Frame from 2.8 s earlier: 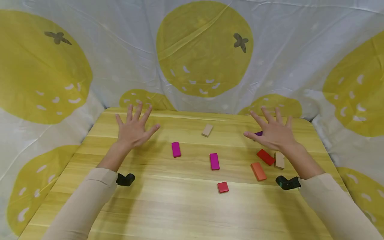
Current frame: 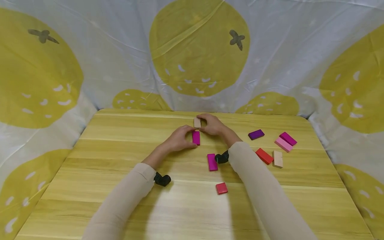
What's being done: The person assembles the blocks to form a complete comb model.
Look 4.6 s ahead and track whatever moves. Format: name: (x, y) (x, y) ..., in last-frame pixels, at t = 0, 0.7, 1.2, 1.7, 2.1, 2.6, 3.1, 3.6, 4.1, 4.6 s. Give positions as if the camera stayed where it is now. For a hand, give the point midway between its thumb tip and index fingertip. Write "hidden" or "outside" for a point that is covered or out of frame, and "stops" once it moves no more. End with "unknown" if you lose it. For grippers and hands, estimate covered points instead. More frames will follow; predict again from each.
magenta rectangular block: (212, 162) (212, 162) (212, 162) (212, 162) (212, 162) (212, 162) (212, 162) (212, 162) (212, 162) (207, 151)
left hand: (193, 138) (192, 137) (193, 134) (193, 134) (191, 126) (196, 125) stops
right hand: (193, 122) (195, 119) (195, 119) (195, 118) (199, 116) (209, 120) (213, 132) (211, 154) (209, 162) (204, 151)

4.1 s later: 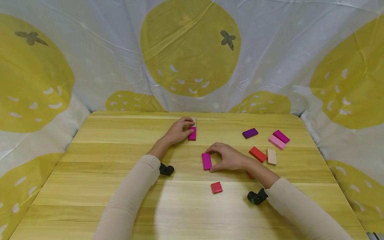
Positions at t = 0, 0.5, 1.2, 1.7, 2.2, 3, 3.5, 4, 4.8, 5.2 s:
magenta rectangular block: (206, 161) (202, 151) (194, 146) stops
right hand: (203, 162) (198, 151) (191, 147) (190, 148) (190, 148) (189, 149) (189, 148) (189, 148) (199, 151) (204, 158)

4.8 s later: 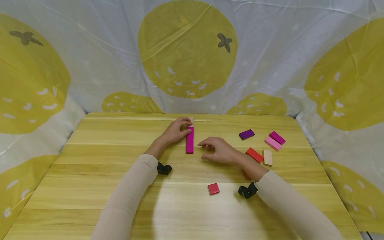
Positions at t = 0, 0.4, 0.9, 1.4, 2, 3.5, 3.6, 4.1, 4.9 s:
small red square block: (214, 189) (214, 189) (214, 189) (214, 189) (211, 182) (192, 164) (190, 163) (190, 158) (189, 156)
right hand: (196, 152) (201, 159) (207, 169) (208, 186) (205, 186) (188, 164) (188, 163) (187, 160) (187, 159)

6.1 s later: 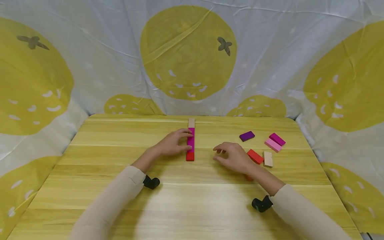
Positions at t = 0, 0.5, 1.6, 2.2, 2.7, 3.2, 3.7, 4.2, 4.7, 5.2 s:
orange rectangular block: (249, 177) (249, 177) (249, 172) (238, 169) (222, 169) (208, 170) (197, 172) (196, 172) (193, 170) (190, 168)
right hand: (210, 155) (225, 160) (241, 174) (230, 170) (215, 169) (200, 171) (189, 174) (193, 174) (191, 171) (189, 171)

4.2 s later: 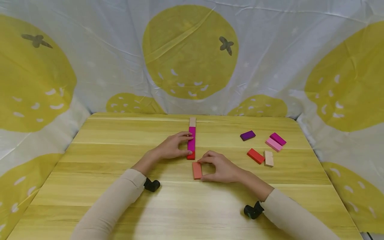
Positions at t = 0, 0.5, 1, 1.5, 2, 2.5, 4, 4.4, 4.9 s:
red rectangular block: (256, 156) (256, 156) (256, 156) (256, 156) (256, 156) (256, 156) (255, 156) (239, 157) (224, 165)
right hand: (194, 172) (192, 170) (190, 169) (189, 169) (193, 168) (216, 162) (249, 157) (234, 158) (216, 166)

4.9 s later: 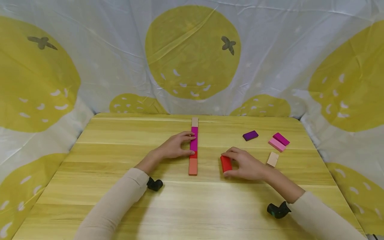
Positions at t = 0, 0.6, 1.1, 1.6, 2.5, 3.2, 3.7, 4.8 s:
red rectangular block: (226, 165) (209, 178) (201, 187) (201, 186) (193, 185) stops
right hand: (218, 166) (202, 180) (193, 189) (200, 188) (189, 189) (189, 188) (192, 187) (258, 161)

